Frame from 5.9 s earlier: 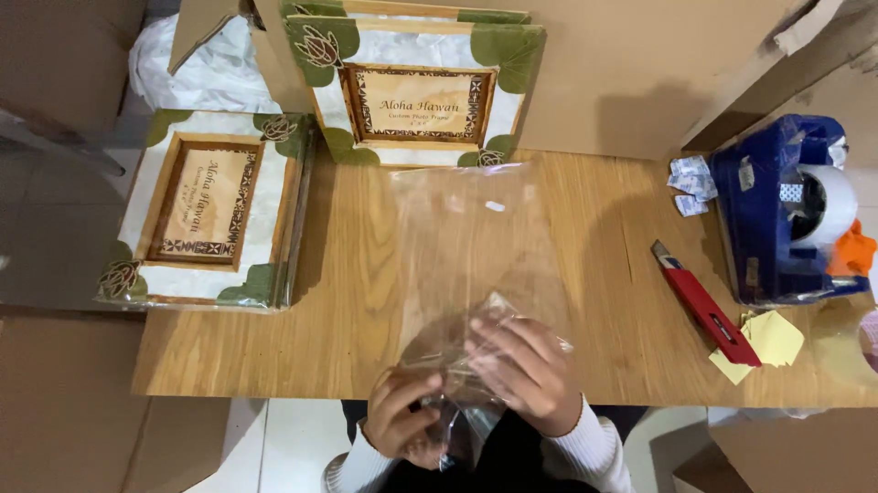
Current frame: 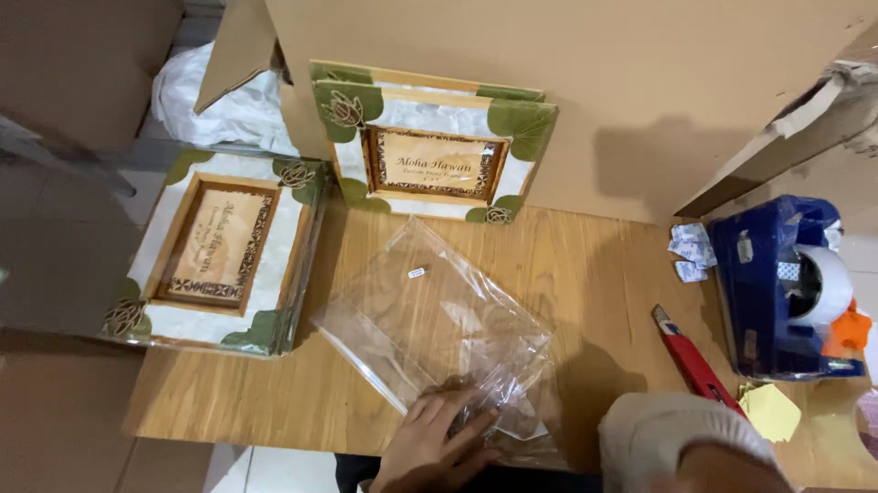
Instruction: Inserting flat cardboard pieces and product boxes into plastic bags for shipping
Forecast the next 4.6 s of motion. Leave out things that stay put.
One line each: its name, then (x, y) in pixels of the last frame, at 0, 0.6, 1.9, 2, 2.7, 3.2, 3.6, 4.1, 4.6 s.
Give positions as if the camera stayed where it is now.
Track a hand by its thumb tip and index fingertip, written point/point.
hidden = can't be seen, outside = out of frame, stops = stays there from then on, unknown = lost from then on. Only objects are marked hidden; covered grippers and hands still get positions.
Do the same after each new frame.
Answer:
green and white Aloha Hawaii photo frame with tan back: (434, 160) (433, 166) (706, 411) (743, 443) (627, 359) (605, 336) (589, 356) stops
left hand: (495, 448)/(496, 410) (496, 446)/(494, 412) (508, 450)/(488, 419) (498, 445)/(486, 432) (472, 461)/(443, 472) (452, 448)/(457, 431) (465, 457)/(468, 444) (476, 461)/(464, 442) (460, 452)/(464, 368)
right hand: (678, 425)/(714, 422) (501, 150)/(560, 109) unknown

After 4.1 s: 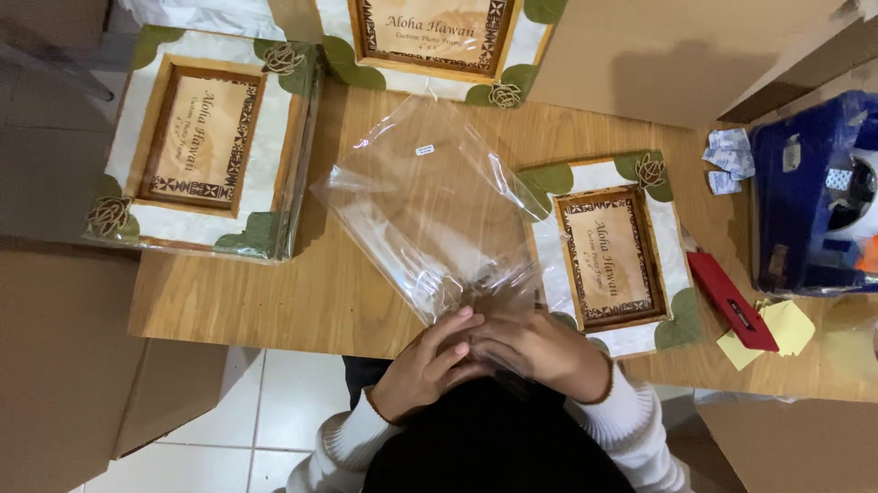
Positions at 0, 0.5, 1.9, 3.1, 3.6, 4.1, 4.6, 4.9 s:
clear plastic bag: (439, 230) (442, 240) (443, 250) (456, 246) (452, 252) (464, 252) (477, 242) (475, 236)
green and white Aloha Hawaii photo frame with tan back: (608, 257) (608, 257) (608, 257) (604, 294) (603, 306) (719, 346) (802, 379) (678, 412)
left hand: (480, 363)/(469, 342) (464, 354)/(471, 272) (427, 317)/(481, 277) (452, 321)/(450, 262) (471, 347)/(448, 265) (413, 320)/(441, 262) (484, 353)/(473, 254) (491, 334)/(476, 249)
right hand: (477, 350)/(462, 338) (476, 366)/(450, 330) (537, 350)/(587, 287) (601, 381)/(597, 343) (624, 387)/(603, 356) (766, 398)/(747, 417) (742, 478)/(730, 463) (772, 431)/(735, 407)

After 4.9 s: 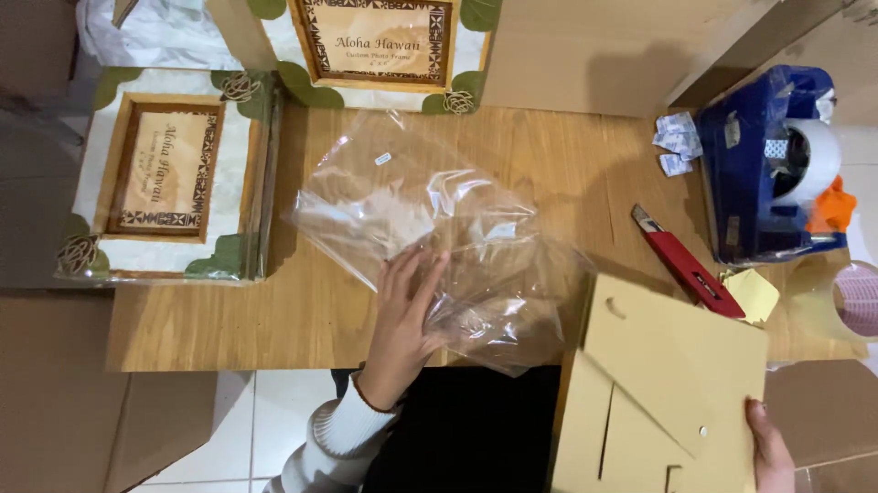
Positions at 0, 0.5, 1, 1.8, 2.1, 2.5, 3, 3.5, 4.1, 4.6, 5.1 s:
clear plastic bag: (442, 244) (441, 239) (426, 239) (427, 235) (422, 231) (423, 238) (416, 219) (421, 206) (426, 204) (416, 189) (415, 166)
green and white Aloha Hawaii photo frame with tan back: (664, 397) (650, 390) (628, 374) (619, 375) (625, 369) (627, 356) (621, 357) (619, 357) (604, 345) stops
left hand: (466, 336)/(445, 256) (474, 349)/(457, 263) (494, 365)/(487, 287) (526, 352)/(535, 340) (492, 367)/(495, 365) (490, 396)/(492, 391) (484, 387)/(491, 380) (504, 378)/(492, 352) (477, 349)/(478, 342) (464, 348)/(474, 336) (457, 337)/(467, 316)
right hand: (754, 405)/(719, 386) (740, 391)/(712, 384) (699, 361)/(668, 349) (712, 384)/(695, 381) (714, 375)/(693, 369) (719, 372)/(704, 365) (710, 374)/(683, 361) (711, 379)/(702, 371) (691, 372)/(675, 360) (695, 378)/(665, 366) (691, 375)/(668, 362)

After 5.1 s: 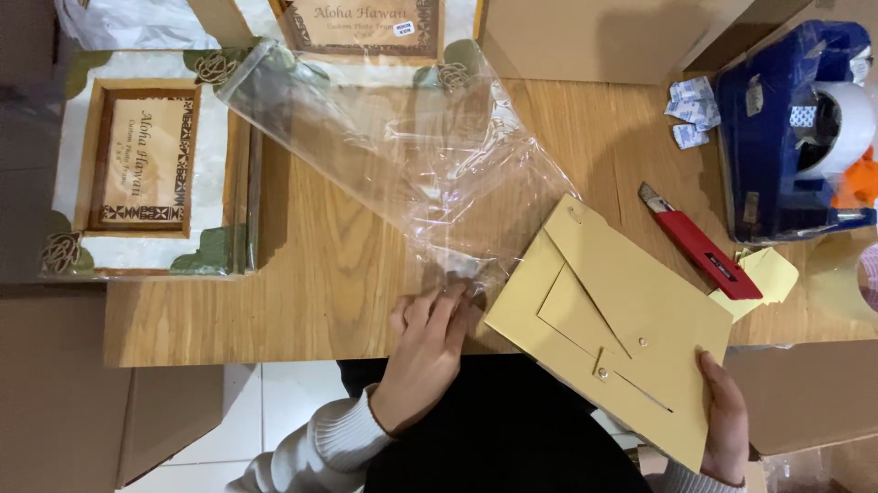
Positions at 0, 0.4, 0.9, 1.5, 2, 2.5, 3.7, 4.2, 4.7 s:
clear plastic bag: (409, 144) (407, 138) (412, 144) (352, 213) (322, 265) (345, 196) (397, 124) (413, 131) (501, 152)
green and white Aloha Hawaii photo frame with tan back: (612, 326) (598, 323) (605, 317) (576, 300) (575, 339) (562, 288) (553, 245) (507, 278) (518, 333)
left hand: (459, 323)/(468, 301) (438, 326)/(452, 320) (483, 326)/(493, 304) (495, 302)/(499, 266) (550, 267)/(541, 228) (561, 336)/(575, 285) (422, 264)/(422, 229) (396, 234)/(381, 198) (448, 232)/(440, 219)
right hand: (705, 355)/(680, 341) (687, 362)/(682, 347) (691, 362)/(689, 343) (647, 363)/(674, 335) (641, 385)/(676, 344) (639, 360)/(666, 327) (631, 326)/(628, 342) (582, 360)/(593, 347) (633, 282)/(618, 228)

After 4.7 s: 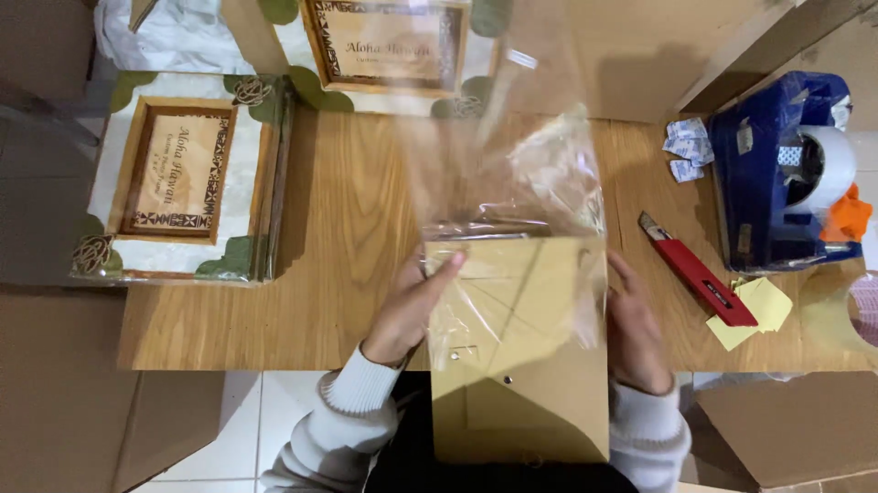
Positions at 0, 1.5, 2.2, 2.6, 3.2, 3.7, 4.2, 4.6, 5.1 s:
clear plastic bag: (505, 178) (577, 153) (600, 164) (568, 185) (596, 229) (574, 220) (546, 198) (551, 205) (550, 211)
green and white Aloha Hawaii photo frame with tan back: (517, 349) (539, 301) (549, 304) (528, 319) (532, 342) (533, 331) (521, 315) stops
left hand: (455, 248)/(446, 238) (470, 282)/(449, 236) (471, 296)/(469, 268) (474, 313)/(458, 247) (477, 343)/(471, 279) (472, 325)/(464, 269) (462, 311)/(444, 261) (460, 308)/(451, 270) (467, 311)/(464, 268)
right hand: (627, 304)/(613, 253) (617, 312)/(635, 271) (630, 309)/(644, 281) (613, 328)/(625, 301) (645, 44)/(647, 33) (589, 50)/(603, 45) (569, 290)/(566, 266) (485, 357)/(477, 302) (478, 386)/(467, 309)

